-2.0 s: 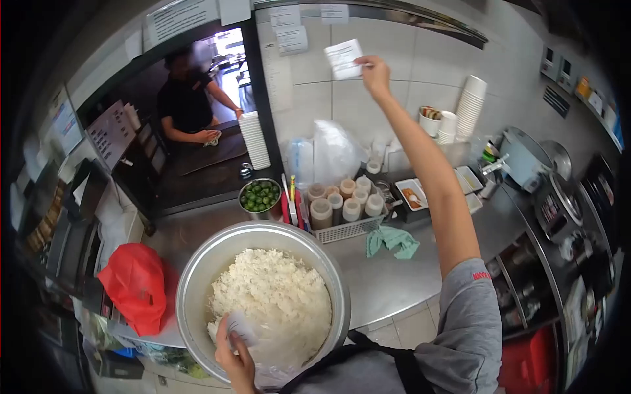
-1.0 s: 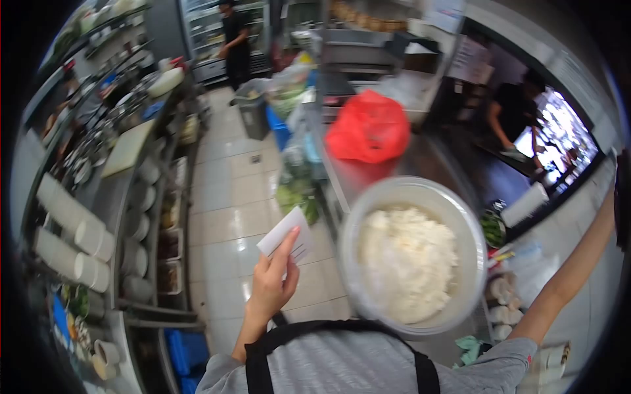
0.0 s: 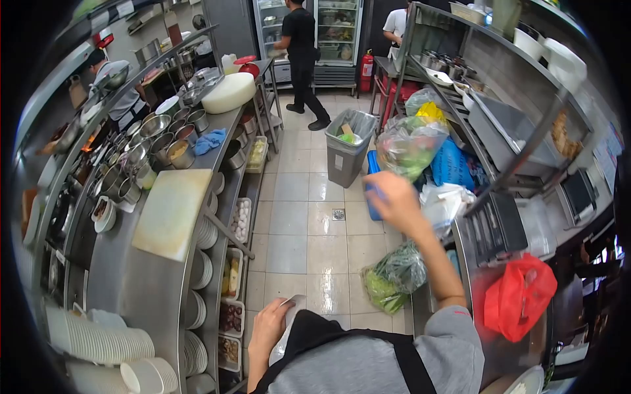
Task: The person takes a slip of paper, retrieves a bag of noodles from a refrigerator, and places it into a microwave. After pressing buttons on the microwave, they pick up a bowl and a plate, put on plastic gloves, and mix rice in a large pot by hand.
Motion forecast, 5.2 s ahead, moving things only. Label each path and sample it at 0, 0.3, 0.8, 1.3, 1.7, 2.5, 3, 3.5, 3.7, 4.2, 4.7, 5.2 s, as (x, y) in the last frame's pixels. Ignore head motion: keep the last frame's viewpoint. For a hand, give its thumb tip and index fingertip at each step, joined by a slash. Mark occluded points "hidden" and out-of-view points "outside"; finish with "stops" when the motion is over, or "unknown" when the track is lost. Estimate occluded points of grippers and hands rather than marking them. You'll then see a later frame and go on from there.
white paper order slip: (293, 300) (278, 212) (294, 108) (297, 81) (279, 78) (285, 69) (313, 52) (297, 38) (286, 32) (285, 20) (283, 13) (289, 16)
glass refrigerator door: (273, 25) (273, 25) (273, 25) (273, 25) (273, 25) (273, 25) (273, 25) (294, 14) (293, 11) (303, 5) (311, 5) (320, 9)
left hand: (283, 311)/(291, 304) (267, 219)/(276, 214) (287, 111)/(292, 111) (292, 82)/(297, 83) (276, 79)/(280, 79) (282, 69)/(285, 70) (310, 53)/(313, 52) (293, 39)/(296, 37) (285, 34)/(287, 31) (284, 22)/(285, 20) (285, 17)/(285, 15) (290, 20)/(290, 17)
right hand: (374, 201)/(370, 187) (327, 221)/(327, 216) (359, 243)/(361, 246) (340, 143)/(340, 147) (340, 148)/(339, 151) (338, 131)/(339, 134) (332, 95)/(334, 99) (284, 16)/(283, 14) (287, 15)/(287, 15) (298, 15)/(298, 15) (307, 15)/(316, 10) (311, 12)/(323, 13)

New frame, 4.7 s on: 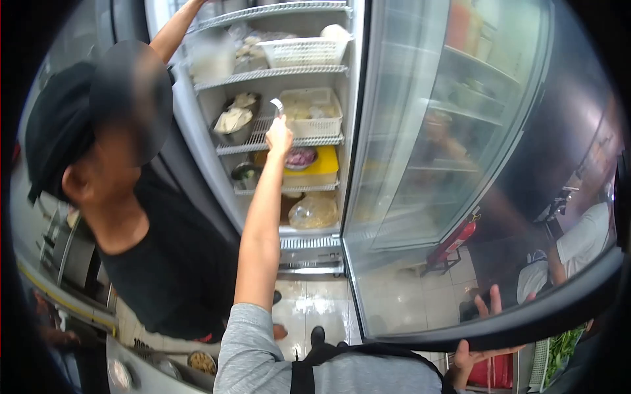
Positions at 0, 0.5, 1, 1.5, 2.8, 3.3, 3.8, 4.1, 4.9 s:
white paper order slip: (277, 106) (299, 100) (305, 99) hidden hidden hidden hidden hidden hidden
glass refrigerator door: (468, 167) (464, 155) (463, 157) (470, 166) hidden hidden hidden hidden hidden
left hand: (283, 127)/(285, 117) (300, 119)/(301, 106) (299, 121)/(303, 110) (295, 106)/(300, 94) unknown
right hand: (465, 345)/(523, 304) (485, 283)/(518, 275) (482, 274)/(519, 266) (473, 309)/(512, 291) outside unknown

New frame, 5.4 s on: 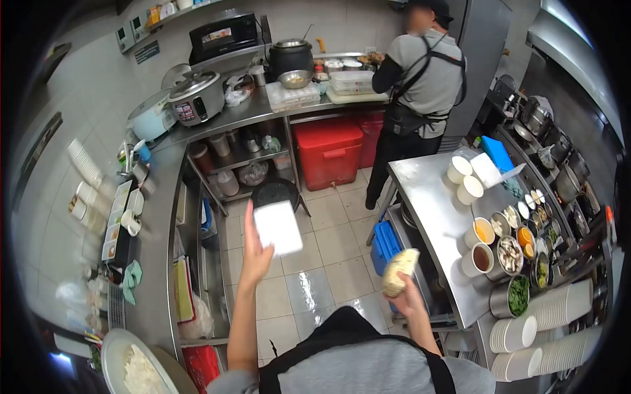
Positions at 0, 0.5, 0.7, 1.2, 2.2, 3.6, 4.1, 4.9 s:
white paper order slip: (278, 228) (307, 93) (290, 86) (299, 85) (364, 3) outside stops
clear bag of yellow noodles: (399, 272) (373, 163) (343, 130) (341, 123) (355, 113) (355, 63) (295, 44) (232, 44)
black microwave door: (217, 38) (217, 38) (217, 38) (217, 38) (217, 38) (217, 38) (217, 38) (180, 58)
left hand: (269, 247)/(251, 205) (299, 103)/(303, 84) (287, 97)/(286, 79) (295, 95)/(299, 90) (360, 7)/(364, 4) (265, 30)/(257, 22) (252, 41)/(236, 31) (193, 68)/(184, 64)
right hand: (400, 275)/(393, 271) (370, 166)/(373, 164) (342, 133)/(346, 130) (338, 123)/(343, 125) (336, 92)/(336, 91) (353, 62)/(358, 63) (294, 43)/(297, 45) (234, 43)/(236, 40)

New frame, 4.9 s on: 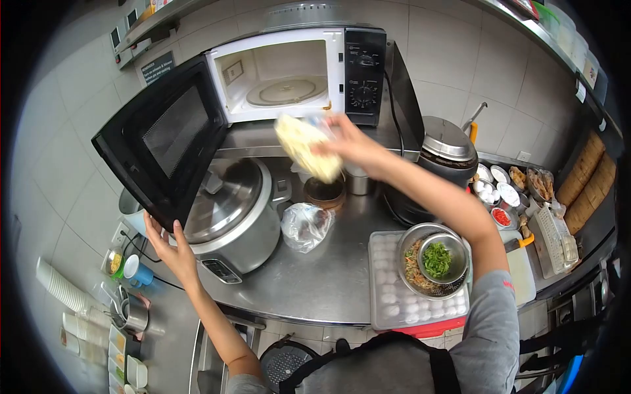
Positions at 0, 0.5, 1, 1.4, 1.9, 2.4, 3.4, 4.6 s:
clear bag of yellow noodles: (309, 146) (279, 86) hidden hidden hidden hidden hidden hidden
black microwave door: (166, 138) (196, 136) (270, 83) (278, 87) stops
left hand: (175, 223)/(147, 211) (230, 217)/(201, 195) (353, 130)/(337, 111) (372, 201)/(367, 175) (456, 380)/(450, 378) unknown
right hand: (313, 151)/(325, 125) (277, 84)/(284, 74) (359, 94)/(368, 107) (364, 90)/(362, 105) (497, 346)/(485, 344) unknown

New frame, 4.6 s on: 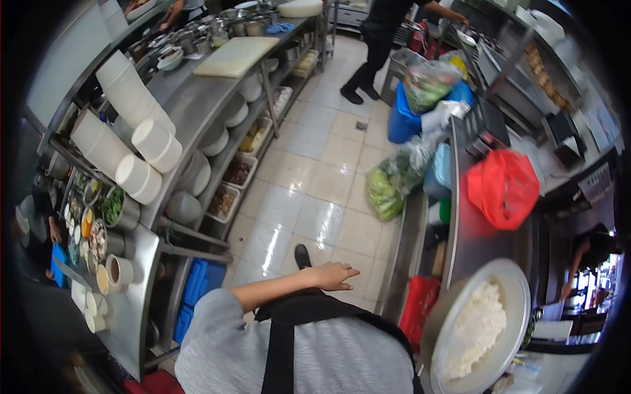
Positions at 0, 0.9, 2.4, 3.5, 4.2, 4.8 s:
large white bowl: hidden hidden (224, 163) (121, 333) (109, 326) (109, 326)
left hand: (351, 289)/(356, 273) (233, 129)/(225, 131) (223, 168)/(230, 187) (129, 330)/(136, 344) (133, 341)/(136, 342) outside/(168, 393)
right hand: (389, 355)/(397, 357) (247, 89)/(242, 85) (248, 153)/(246, 154) (134, 91)/(134, 90) (110, 120)/(108, 121) (64, 205)/(60, 207)

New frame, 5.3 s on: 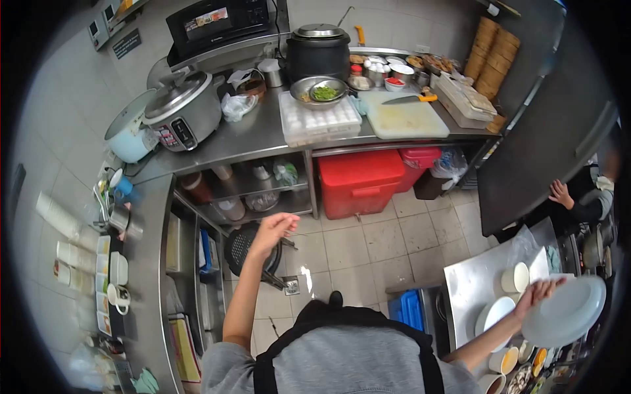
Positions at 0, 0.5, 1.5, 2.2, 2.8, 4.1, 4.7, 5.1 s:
round white plate: (564, 311) (519, 208) (494, 173) (417, 168) (458, 260) (480, 308) hidden hidden
white paper napkin: hidden hidden (241, 72) (413, 142) (459, 261) hidden hidden hidden
left hand: (291, 219)/(297, 220) (261, 79)/(262, 77) (251, 59)/(253, 59) (406, 167)/(408, 164) (451, 242)/(460, 238) (513, 296)/(523, 289) unknown
right hand: (557, 295)/(562, 275) (508, 187)/(512, 177) (477, 166)/(484, 159) (434, 189)/(436, 189) (472, 291)/(469, 294) (446, 364)/(445, 367) unknown

